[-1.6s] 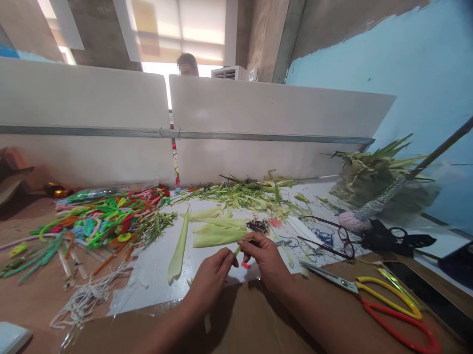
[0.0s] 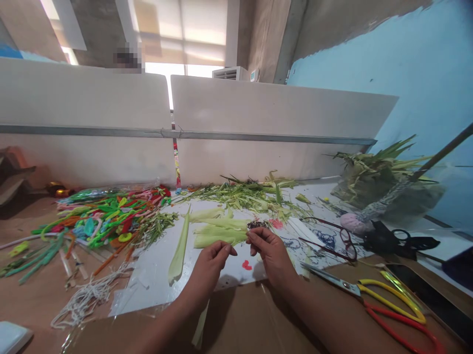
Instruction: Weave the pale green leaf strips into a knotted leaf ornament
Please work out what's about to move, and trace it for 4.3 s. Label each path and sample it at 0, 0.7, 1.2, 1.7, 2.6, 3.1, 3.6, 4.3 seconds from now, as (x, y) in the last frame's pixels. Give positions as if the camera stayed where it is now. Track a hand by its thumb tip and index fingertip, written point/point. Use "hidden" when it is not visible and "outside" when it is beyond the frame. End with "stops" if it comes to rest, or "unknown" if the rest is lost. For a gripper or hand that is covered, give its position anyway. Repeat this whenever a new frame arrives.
left hand: (233, 243)/(234, 255) (238, 248)/(237, 261) (239, 248)/(238, 263) (236, 250)/(237, 264) (230, 247)/(229, 262) (235, 256)/(235, 269) unknown
right hand: (248, 234)/(248, 236) (237, 249)/(236, 249) (239, 245)/(241, 250) (245, 238)/(247, 242) (246, 235)/(244, 231) (237, 249)/(239, 253) (231, 256)/(233, 258) (235, 254)/(237, 255)

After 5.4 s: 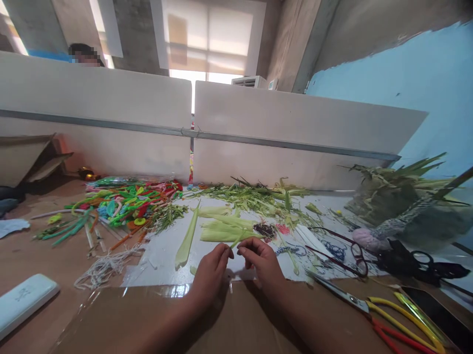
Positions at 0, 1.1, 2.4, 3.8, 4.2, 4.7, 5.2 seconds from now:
pale green leaf strip bunch: (233, 247) (234, 249) (221, 260) (216, 257) stops
left hand: (229, 249)/(232, 261) (230, 251)/(233, 263) (222, 217)/(221, 225) (215, 213)/(217, 221) (215, 212)/(217, 219) (216, 211)/(217, 219) (212, 210)/(215, 218)
right hand: (239, 248)/(240, 249) (238, 246)/(241, 251) (216, 279)/(219, 285) (225, 269)/(228, 276) (226, 273)/(229, 279) (227, 278)/(230, 281) (227, 278)/(231, 281)

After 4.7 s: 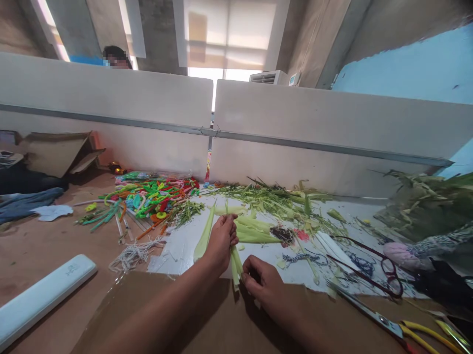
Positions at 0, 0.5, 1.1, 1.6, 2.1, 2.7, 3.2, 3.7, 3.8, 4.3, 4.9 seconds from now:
pale green leaf strip bunch: (234, 259) (233, 257) (233, 258) (235, 257) (235, 260) (232, 269) (242, 263) (244, 263) (243, 263) (243, 265) (239, 258)
left hand: (236, 211)/(236, 218) (231, 210)/(233, 218) (230, 211)/(233, 217) (233, 215)/(236, 219) (232, 215)/(237, 219) (245, 218)/(244, 229) (267, 238)/(257, 252) (265, 241)/(261, 257) (263, 241)/(259, 258) (264, 251)/(258, 264) (255, 240)/(249, 253)
right hand: (244, 277)/(248, 280) (245, 277)/(248, 281) (245, 279)/(247, 280) (243, 274)/(242, 271) (245, 273)/(236, 267) (250, 257)/(244, 254) (261, 242)/(256, 252) (264, 241)/(264, 247) (265, 240)/(265, 245) (267, 238)/(267, 243) (278, 229)/(275, 227)

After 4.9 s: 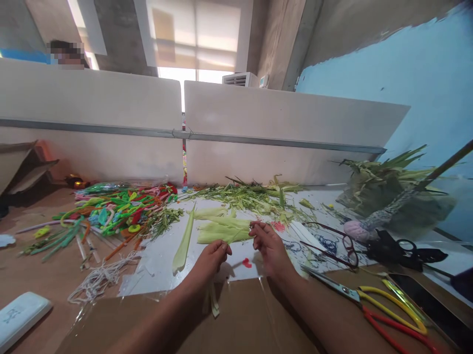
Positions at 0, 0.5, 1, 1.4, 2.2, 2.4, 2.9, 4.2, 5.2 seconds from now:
pale green leaf strip bunch: (219, 262) (220, 263) (221, 270) (220, 265) (220, 265) (221, 267) (220, 279) (221, 279) (223, 275)
left hand: (233, 241)/(229, 255) (234, 248)/(232, 260) (231, 253)/(233, 261) (231, 243)/(235, 256) (231, 243)/(233, 253) (233, 245)/(234, 252) (236, 248)/(234, 254) (236, 250)/(237, 253) (237, 244)/(231, 252)
right hand: (253, 227)/(252, 225) (251, 230)/(252, 232) (249, 232)/(251, 228) (250, 226)/(251, 221) (252, 230)/(253, 232) (244, 235)/(244, 231) (235, 244)/(237, 247) (232, 246)/(235, 252) (235, 241)/(233, 243)

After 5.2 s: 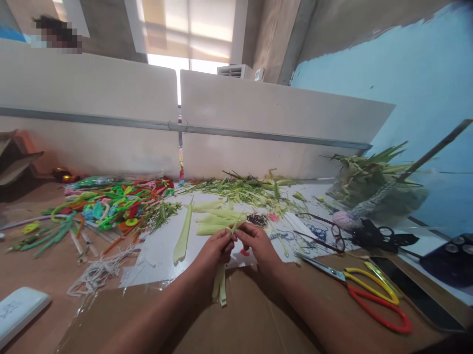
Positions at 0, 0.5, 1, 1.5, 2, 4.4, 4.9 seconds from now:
pale green leaf strip bunch: (223, 263) (225, 260) (226, 259) (226, 262) (226, 264) (240, 245) hidden
left hand: (237, 234)/(231, 242) (240, 233)/(240, 244) (241, 233)/(244, 245) (240, 234)/(242, 252) (243, 238)/(241, 249) (237, 249)/(245, 250) unknown
right hand: (235, 231)/(232, 233) (238, 229)/(239, 235) (239, 228)/(239, 233) (239, 227)/(243, 235) (240, 227)/(243, 235) (116, 276)/(115, 274) (120, 264)/(123, 267)

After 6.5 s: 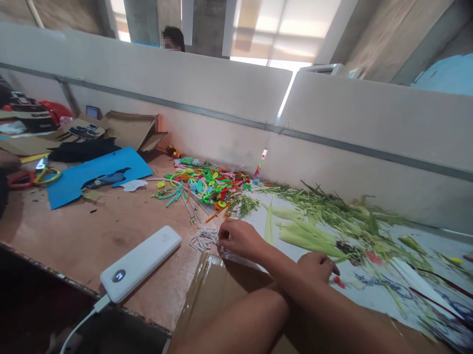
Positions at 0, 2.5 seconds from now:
pale green leaf strip bunch: (335, 262) (315, 282)
short white string: (220, 248) (348, 263)
left hand: (329, 267)/(340, 272) (330, 257)/(330, 267)
right hand: (226, 240)/(222, 241) (356, 251)/(353, 251)

